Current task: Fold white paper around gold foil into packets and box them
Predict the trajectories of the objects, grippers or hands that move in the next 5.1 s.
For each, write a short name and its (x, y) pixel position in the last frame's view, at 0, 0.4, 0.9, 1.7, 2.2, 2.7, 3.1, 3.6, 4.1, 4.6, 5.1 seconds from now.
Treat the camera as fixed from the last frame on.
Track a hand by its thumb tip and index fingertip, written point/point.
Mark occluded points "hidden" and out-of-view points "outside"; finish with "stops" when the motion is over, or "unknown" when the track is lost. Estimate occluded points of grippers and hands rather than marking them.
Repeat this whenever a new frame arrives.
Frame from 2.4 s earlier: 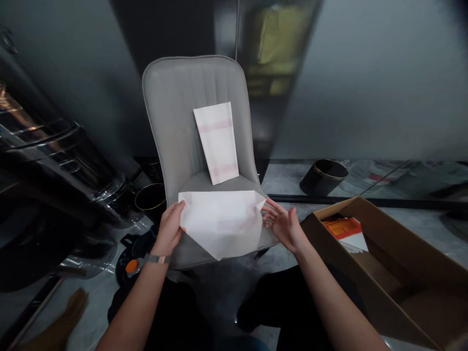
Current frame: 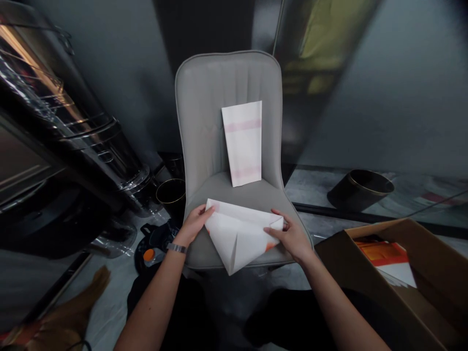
folded white paper packet with orange and gold foil: (239, 233) (248, 220) (240, 218) (238, 219) (237, 219) (238, 218) (238, 218) (240, 219) (239, 221) stops
left hand: (215, 207)/(216, 209) (201, 212)/(203, 212) (212, 233)/(211, 226) (214, 231)/(216, 228) (216, 250)/(216, 229) (209, 228)/(203, 218) (209, 231)/(206, 216) (212, 229)/(210, 221) (213, 234)/(216, 233) (213, 230)/(208, 233) (207, 236)/(212, 236)
right hand: (266, 227)/(271, 212) (287, 231)/(287, 225) (282, 240)/(278, 225) (272, 229)/(268, 221) (259, 244)/(262, 222) (269, 225)/(272, 218) (268, 226)/(272, 224) (271, 228)/(269, 226) (275, 233)/(265, 230) (264, 230)/(264, 230) (279, 236)/(270, 234)

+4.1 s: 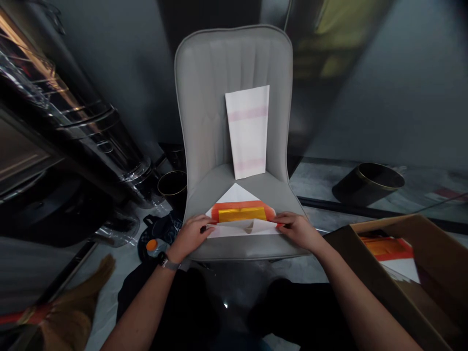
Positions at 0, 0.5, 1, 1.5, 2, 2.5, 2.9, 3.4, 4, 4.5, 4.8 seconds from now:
folded white paper packet with orange and gold foil: (241, 214) (242, 214) (241, 216) (244, 231) (242, 230) (241, 224) (243, 234) (245, 235) (243, 210) (244, 214) (248, 222)
left hand: (214, 226)/(217, 225) (214, 222)/(208, 225) (208, 228)/(213, 228) (206, 247)/(213, 237) (202, 245)/(210, 228) (204, 236)/(211, 234) (204, 253)/(217, 242) (213, 263)/(228, 241) (193, 214)/(194, 206) (218, 204)/(216, 207) (214, 209)/(214, 204)
right hand: (277, 226)/(268, 224) (266, 224)/(266, 223) (281, 229)/(272, 228) (285, 250)/(273, 232) (286, 250)/(267, 230) (284, 240)/(268, 231) (287, 251)/(269, 233) (283, 256)/(269, 235) (299, 220)/(292, 217) (274, 207)/(273, 203) (277, 214)/(279, 200)

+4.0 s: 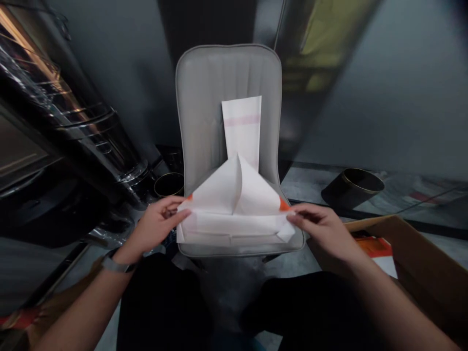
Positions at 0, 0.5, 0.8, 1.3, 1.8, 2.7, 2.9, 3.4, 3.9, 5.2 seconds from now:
folded white paper packet with orange and gold foil: (236, 207) (238, 214) (242, 221) (250, 226) (249, 229) (256, 226) (256, 226) (254, 228) (254, 223) (254, 208)
left hand: (192, 210)/(192, 204) (214, 203)/(212, 207) (210, 209)/(210, 204) (211, 227)/(222, 220) (220, 251)/(225, 223) (236, 256)/(236, 229) (239, 252)/(239, 231) (236, 250)/(240, 229) (224, 220)/(232, 219) (246, 223)/(244, 207)
right hand: (285, 215)/(280, 214) (266, 207)/(265, 203) (269, 213)/(271, 201) (293, 240)/(271, 224) (289, 250)/(276, 231) (288, 256)/(280, 221) (288, 251)/(280, 225) (284, 254)/(277, 233) (285, 239)/(276, 225) (267, 223)/(271, 208)

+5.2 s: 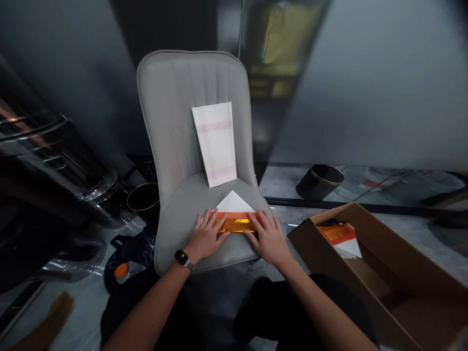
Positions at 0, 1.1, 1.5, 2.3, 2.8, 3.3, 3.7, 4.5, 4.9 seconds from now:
folded white paper packet with orange and gold foil: (235, 215) (236, 212) (233, 212) (240, 225) (240, 223) (246, 232) (246, 239) (246, 239) (245, 244)
left hand: (229, 233)/(225, 215) (238, 224)/(233, 206) (239, 226)/(233, 207) (232, 203)/(235, 204) (229, 231)/(233, 225) (224, 236)/(237, 232) (230, 241)/(240, 240) (224, 243)/(236, 240) (220, 246)/(233, 251)
right hand: (249, 230)/(251, 214) (244, 219)/(245, 203) (230, 212)/(236, 197) (253, 198)/(248, 199) (245, 204)/(242, 204) (248, 213)/(245, 202) (245, 223)/(243, 202) (242, 233)/(242, 203) unknown

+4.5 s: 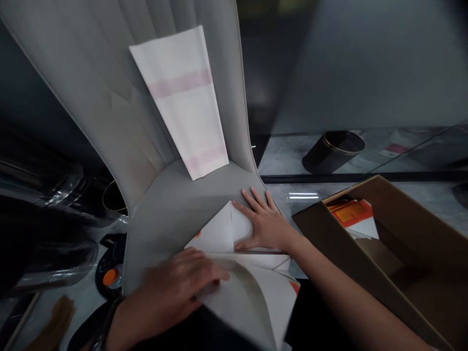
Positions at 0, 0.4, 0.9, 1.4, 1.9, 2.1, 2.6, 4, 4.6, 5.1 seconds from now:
folded white paper packet with orange and gold foil: (241, 263) (241, 272) (243, 270) (237, 247) (238, 246) (237, 243) (231, 245) (233, 237) (238, 242) (233, 251)
left hand: (208, 281)/(224, 278) (203, 280)/(223, 288) (211, 273)/(224, 266) (218, 234)/(217, 207) (224, 227)/(230, 210) (224, 232)/(229, 220) (223, 239)/(229, 223) (229, 254)/(230, 230) (228, 255)/(223, 227) (209, 262)/(206, 257)

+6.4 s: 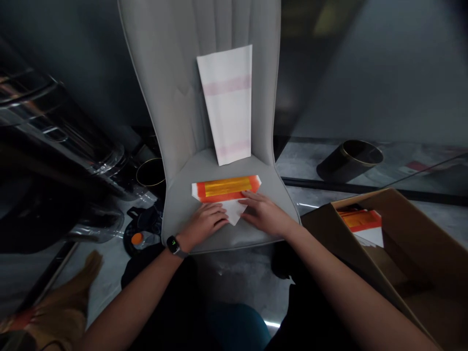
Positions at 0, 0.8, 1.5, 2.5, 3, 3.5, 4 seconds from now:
folded white paper packet with orange and gold foil: (228, 195) (228, 198) (232, 203) (225, 196) (337, 207) (417, 217) (390, 208)
left hand: (227, 221)/(230, 219) (199, 190)/(192, 185) (200, 182)/(202, 180) (196, 177)/(196, 179) (298, 181)/(282, 181) (379, 207)/(372, 204) (368, 205)/(368, 201)
right hand: (241, 214)/(235, 201) (250, 187)/(248, 182) (258, 201)/(259, 202) (259, 190)/(262, 189) (409, 186)/(388, 185) (446, 198)/(451, 197) (432, 187)/(438, 185)

